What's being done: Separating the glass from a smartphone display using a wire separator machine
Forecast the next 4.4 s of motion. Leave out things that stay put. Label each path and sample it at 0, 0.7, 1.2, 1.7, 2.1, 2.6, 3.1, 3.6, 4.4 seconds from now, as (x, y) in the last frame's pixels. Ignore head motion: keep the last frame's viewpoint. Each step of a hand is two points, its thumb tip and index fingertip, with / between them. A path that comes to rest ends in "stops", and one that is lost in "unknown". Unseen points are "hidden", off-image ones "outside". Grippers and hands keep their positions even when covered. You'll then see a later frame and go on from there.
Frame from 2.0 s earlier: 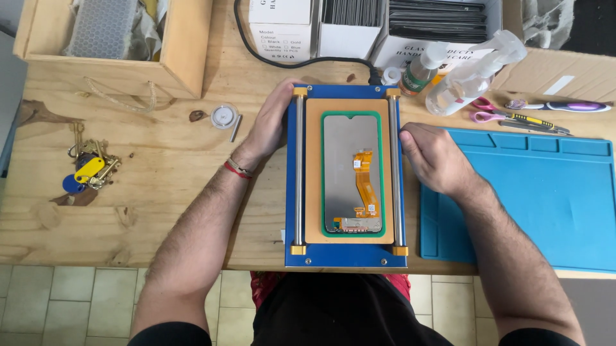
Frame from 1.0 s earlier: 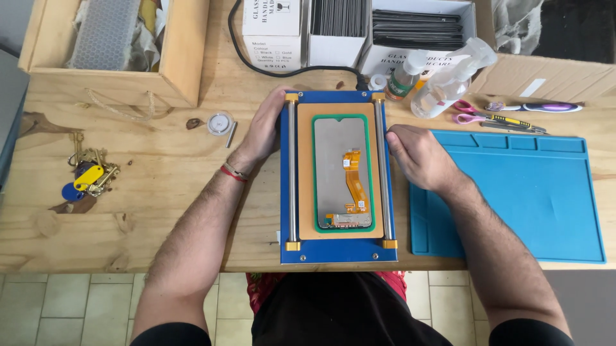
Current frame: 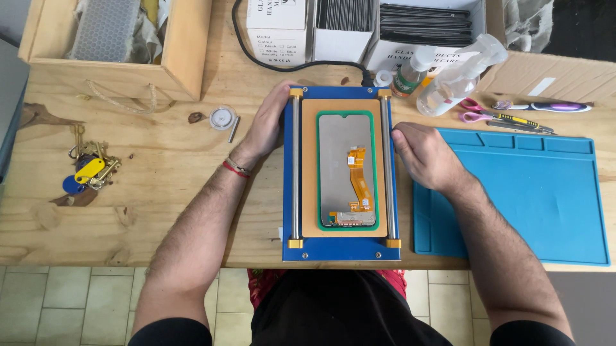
left hand: (283, 85)/(307, 89) (283, 85)/(307, 90) (282, 85)/(305, 90) (282, 83)/(306, 87) (283, 83)/(307, 87) (278, 84)/(303, 81) (308, 182)/(300, 93) (308, 158)/(301, 91) (297, 141)/(295, 86)

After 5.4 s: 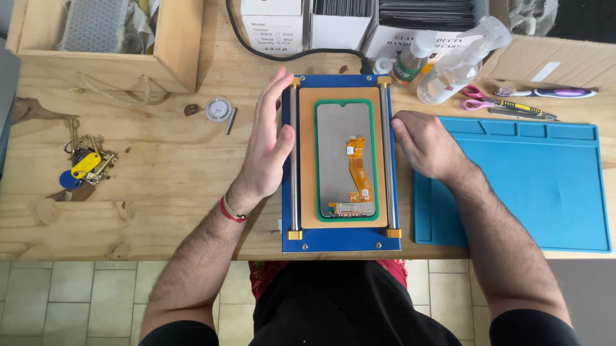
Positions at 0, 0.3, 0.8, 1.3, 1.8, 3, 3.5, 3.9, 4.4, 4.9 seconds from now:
left hand: (291, 126)/(291, 71) (269, 119)/(283, 113) (261, 102)/(270, 127) (267, 96)/(285, 107) (293, 111)/(278, 112) (244, 99)/(269, 120) (272, 101)/(286, 100) (298, 113)/(291, 124) (374, 180)/(363, 102) (423, 185)/(379, 84)

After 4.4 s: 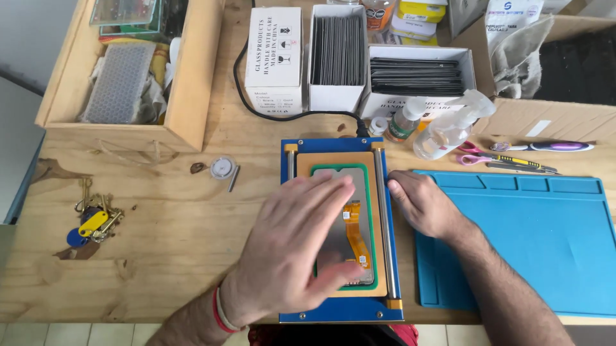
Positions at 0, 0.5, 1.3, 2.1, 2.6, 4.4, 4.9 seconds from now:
left hand: (362, 270)/(349, 189) (417, 264)/(368, 159) (288, 154)/(281, 117) (274, 146)/(288, 135) (258, 159)/(286, 141) (140, 124)/(147, 110) unknown
right hand: (389, 185)/(401, 199) (388, 186)/(399, 198) (390, 183)/(402, 198) (392, 171)/(390, 169) (401, 159)/(392, 166) outside unknown

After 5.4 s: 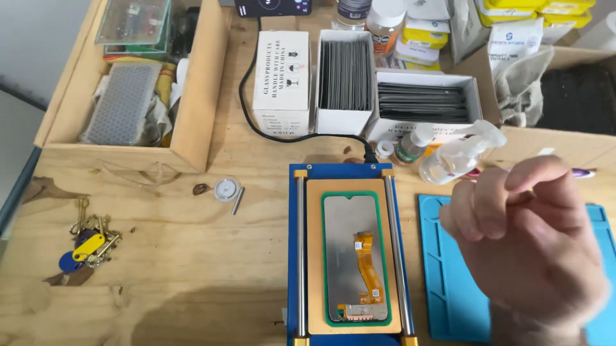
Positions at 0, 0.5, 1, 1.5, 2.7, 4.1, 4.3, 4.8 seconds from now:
left hand: (74, 318)/(63, 332) (280, 155)/(293, 154) (292, 158)/(314, 159) (292, 159)/(312, 163) (293, 154)/(313, 163) stops
right hand: (522, 223)/(513, 188) (415, 194)/(407, 208) (401, 201)/(407, 224) stops

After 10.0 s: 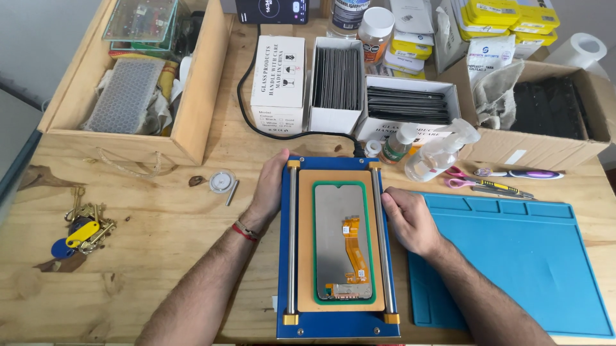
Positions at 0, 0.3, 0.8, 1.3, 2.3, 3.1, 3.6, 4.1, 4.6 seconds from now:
left hand: (286, 146)/(304, 159) (286, 148)/(304, 159) (287, 148)/(305, 156) (275, 146)/(264, 160) (231, 140)/(247, 175) (244, 142)/(238, 182) (269, 146)/(272, 161) (280, 148)/(301, 161) (279, 150)/(300, 161)

